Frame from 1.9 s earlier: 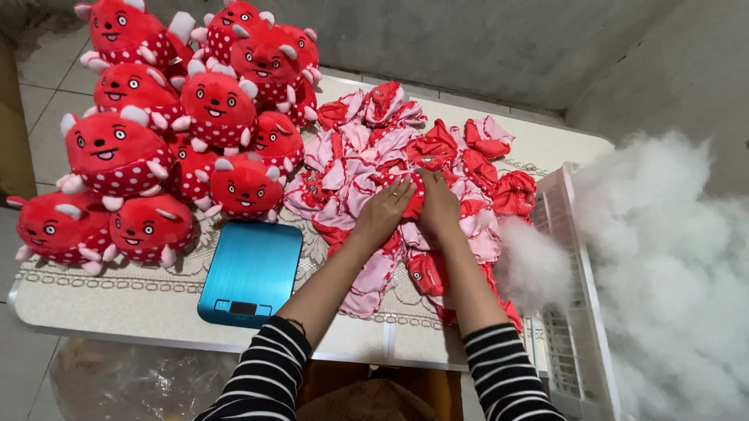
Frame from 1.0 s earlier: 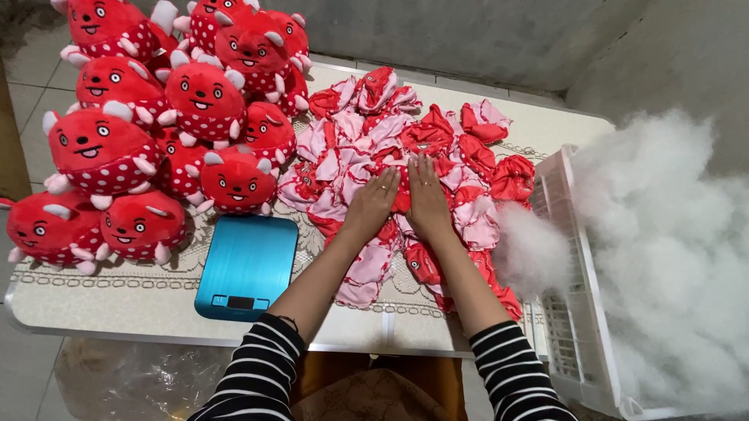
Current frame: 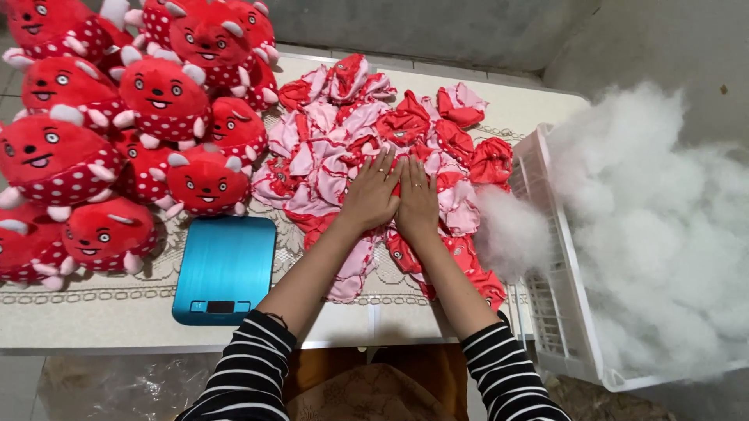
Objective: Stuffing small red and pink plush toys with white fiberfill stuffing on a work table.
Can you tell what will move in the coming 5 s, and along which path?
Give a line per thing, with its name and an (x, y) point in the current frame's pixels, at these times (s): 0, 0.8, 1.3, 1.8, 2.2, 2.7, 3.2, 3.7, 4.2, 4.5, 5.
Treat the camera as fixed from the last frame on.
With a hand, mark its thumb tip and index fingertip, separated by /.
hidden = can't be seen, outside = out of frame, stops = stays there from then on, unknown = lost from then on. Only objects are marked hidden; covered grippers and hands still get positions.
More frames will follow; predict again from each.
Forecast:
red polka-dot plush toy shell: (396, 178) (396, 171) (396, 171) (396, 171) (396, 171) (396, 171) (379, 166) (378, 163) (378, 160) (376, 158) (387, 165)
small tuft of white fiberfill: hidden hidden hidden hidden (485, 212) (479, 202) (429, 172) (370, 177) (381, 180) hidden hidden
left hand: (395, 196)/(403, 161) (484, 206)/(499, 188) (485, 203)/(482, 201) (488, 204)/(489, 200) (481, 196)/(479, 193) (470, 185)/(477, 176) (418, 190)/(425, 145) (372, 165)/(374, 141) (373, 179)/(383, 169) (367, 173)/(373, 160) (375, 183)/(388, 153)
right hand: (402, 198)/(404, 160) (499, 214)/(496, 204) (498, 206)/(498, 206) (499, 206)/(498, 208) (500, 206)/(498, 194) (473, 218)/(489, 175) (431, 175)/(430, 156) (377, 192)/(370, 171) (388, 169)/(388, 159) (378, 165)/(374, 135) (398, 159)/(395, 143)

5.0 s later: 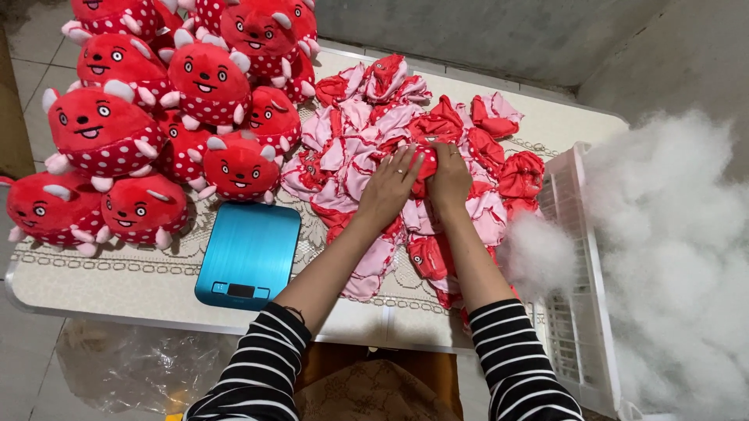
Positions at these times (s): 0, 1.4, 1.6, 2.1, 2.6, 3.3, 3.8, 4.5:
left hand: (405, 184)/(423, 155) (399, 185)/(407, 154) (390, 188)/(402, 160) (412, 195)/(412, 170) (413, 194)/(409, 168) (401, 187)/(409, 166) (397, 182)/(408, 159) (403, 188)/(410, 167)
right hand: (431, 162)/(430, 146) (417, 174)/(418, 142) (425, 181)/(413, 160) (427, 170)/(421, 143) (417, 170)/(406, 151) (419, 181)/(407, 157) (414, 180)/(423, 150) (413, 181)/(414, 155)

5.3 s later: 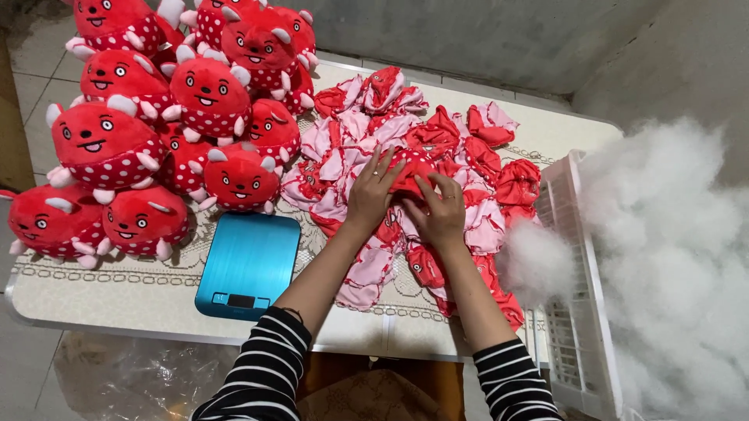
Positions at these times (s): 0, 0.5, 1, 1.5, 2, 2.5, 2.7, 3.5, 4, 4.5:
left hand: (400, 179)/(405, 159) (412, 204)/(416, 183) (400, 183)/(389, 186) (399, 203)/(410, 183) (397, 191)/(400, 185) (406, 186)/(407, 183) (406, 185)/(405, 189) (414, 176)/(416, 169) (410, 176)/(411, 170) (395, 178)/(415, 172)
right hand: (403, 198)/(416, 177) (416, 195)/(417, 196) (399, 197)/(407, 178) (412, 199)/(418, 201) (413, 192)/(409, 185) (419, 196)/(417, 191) (421, 191)/(412, 173) (419, 192)/(420, 170) (428, 191)/(418, 176) (428, 193)/(419, 174)

